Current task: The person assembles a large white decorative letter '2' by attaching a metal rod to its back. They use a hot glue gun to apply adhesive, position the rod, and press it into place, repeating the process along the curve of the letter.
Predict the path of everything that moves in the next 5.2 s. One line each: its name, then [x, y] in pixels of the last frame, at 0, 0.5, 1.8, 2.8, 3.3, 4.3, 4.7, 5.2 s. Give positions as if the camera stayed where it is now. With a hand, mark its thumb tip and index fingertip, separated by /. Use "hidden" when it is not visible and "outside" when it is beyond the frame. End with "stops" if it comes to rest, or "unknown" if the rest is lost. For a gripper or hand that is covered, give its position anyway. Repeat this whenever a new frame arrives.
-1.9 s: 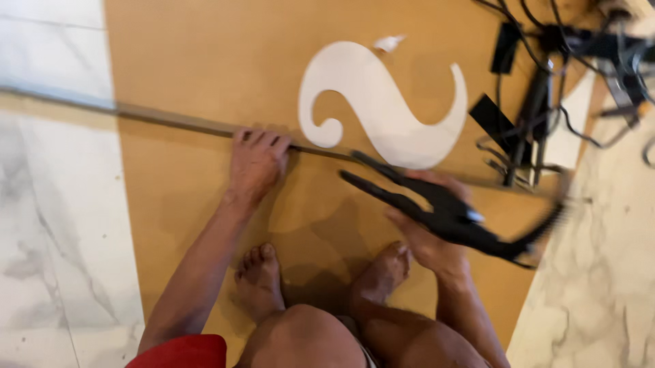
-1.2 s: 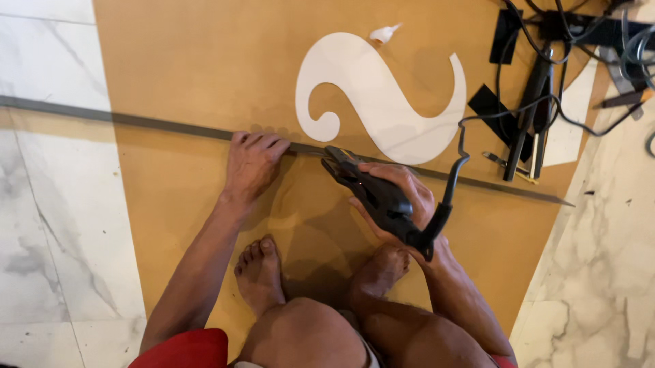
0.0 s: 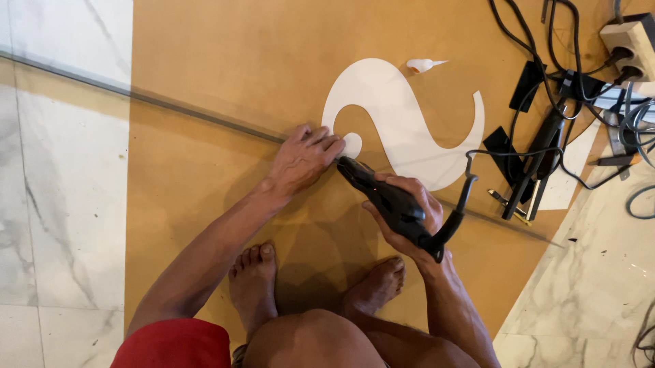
white curly number 2 cutout: [400, 126] [400, 126] [396, 139] stops
left hand: [329, 155]/[336, 149] [323, 158]/[331, 155] [352, 213]/[347, 176] [331, 158]/[333, 159] stops

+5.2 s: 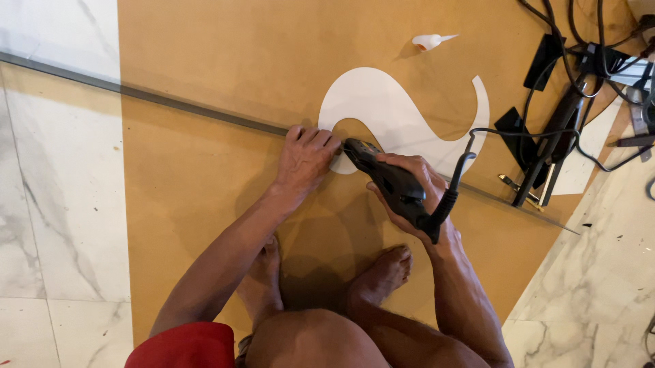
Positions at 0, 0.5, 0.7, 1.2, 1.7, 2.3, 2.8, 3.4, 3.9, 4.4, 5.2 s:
long thin dark gray strip: [297, 134] [294, 137] [296, 137] [311, 143] [317, 146] [318, 145] [312, 144] [314, 145] [307, 140] stops
left hand: [332, 140]/[332, 149] [332, 143]/[333, 148] [334, 146]/[335, 147] [331, 151]/[339, 148] [335, 144]/[339, 149] [342, 146]/[342, 153] [337, 149]/[341, 148] [364, 173]/[377, 148] [326, 147]/[339, 144] [328, 150]/[334, 148] [332, 149]/[337, 149]

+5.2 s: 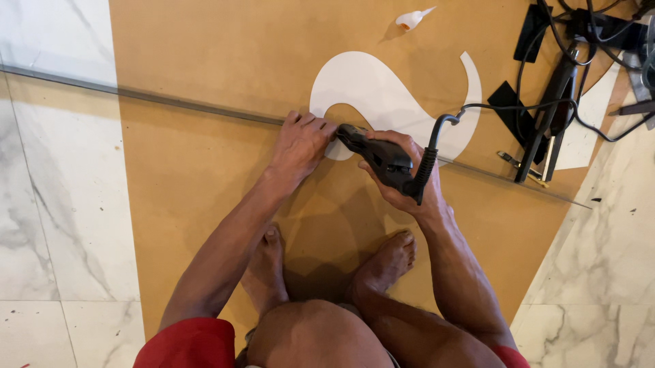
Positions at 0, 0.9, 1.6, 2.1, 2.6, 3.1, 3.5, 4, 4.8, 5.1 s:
long thin dark gray strip: [296, 126] [296, 124] [296, 124] [297, 127] [295, 139] [295, 142] [296, 145] [297, 149] [299, 153] [299, 154]
left hand: [325, 136]/[329, 136] [297, 134]/[308, 130] [299, 135]/[310, 130] [300, 134]/[308, 132] [304, 142]/[310, 140] [305, 140]/[307, 143] [308, 144]/[306, 147] [307, 148]/[306, 150] stops

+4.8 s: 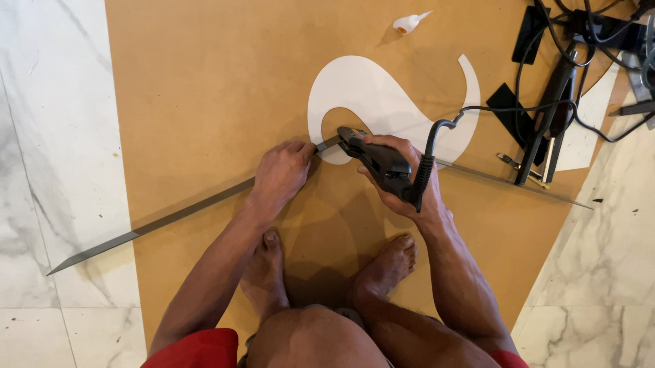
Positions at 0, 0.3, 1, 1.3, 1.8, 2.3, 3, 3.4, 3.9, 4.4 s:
left hand: [306, 155]/[307, 157] [307, 155]/[307, 158] [312, 157]/[309, 155] [319, 155]/[314, 151] [323, 154]/[320, 149] [322, 151]/[322, 147] [322, 152]/[322, 149] [321, 149]/[317, 155] [321, 152]/[321, 149] [320, 148]/[318, 149]
right hand: [361, 164]/[369, 134] [361, 165]/[368, 134] [362, 167]/[369, 137] [361, 167]/[368, 135] [360, 167]/[370, 136] [362, 167]/[372, 136] [368, 171]/[382, 143] [371, 162]/[384, 138] [364, 162]/[378, 138] [362, 159]/[372, 137]

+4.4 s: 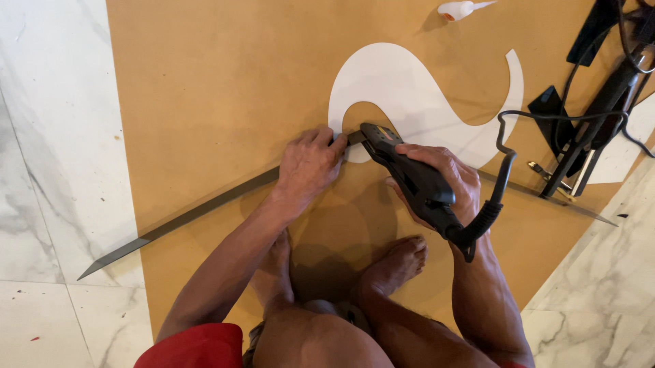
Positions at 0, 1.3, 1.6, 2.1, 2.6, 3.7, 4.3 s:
black corded hair straightener: [417, 184] [432, 186] [431, 187] [529, 174] [578, 5] [613, 17] [613, 17]
long thin dark gray strip: [315, 155] [313, 158] [314, 158] [316, 157] [318, 155] [318, 159] [324, 142]
left hand: [339, 146]/[338, 147] [336, 149]/[337, 152] [336, 148]/[335, 152] [333, 150]/[336, 149] [332, 152]/[339, 147] [330, 156]/[336, 144] [334, 137]/[342, 122]
right hand: [392, 177]/[407, 156] [404, 182]/[426, 161] [403, 183]/[424, 163] [461, 169]/[500, 143] outside [398, 174]/[401, 168] [406, 154]/[409, 153]

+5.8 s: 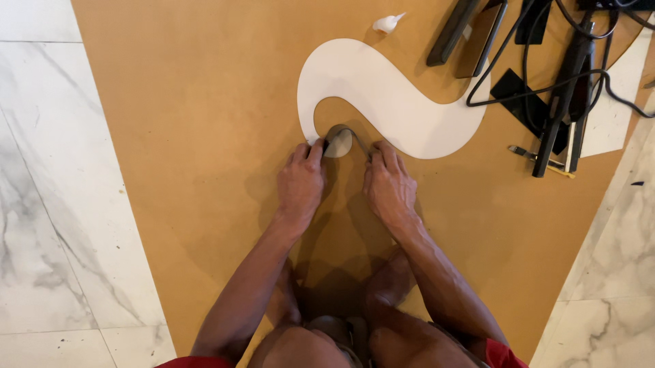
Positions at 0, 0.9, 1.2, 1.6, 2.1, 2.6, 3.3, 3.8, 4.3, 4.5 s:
long thin dark gray strip: [310, 169] [313, 163] [307, 121] outside [323, 93] [338, 157] [375, 158] [385, 167] [402, 184] [385, 192]
white curly number 2 cutout: [391, 102] [391, 102] [391, 102] [391, 102] [391, 102] [391, 102] [391, 102] [389, 116] [387, 139] [354, 150]
left hand: [318, 163]/[319, 142] [303, 188]/[304, 166] [297, 151]/[298, 119] outside [359, 133]/[295, 66] [355, 182]/[317, 134] [339, 176]/[336, 129] [354, 181]/[327, 134] [345, 183]/[338, 129] [331, 206]/[301, 167]
right hand: [369, 164]/[371, 159] [370, 164]/[371, 156] [382, 129]/[387, 115] outside [378, 71]/[386, 69] [361, 143]/[353, 130] [376, 176]/[379, 154] [397, 189]/[392, 171] [411, 206]/[404, 191] [400, 217]/[389, 199]

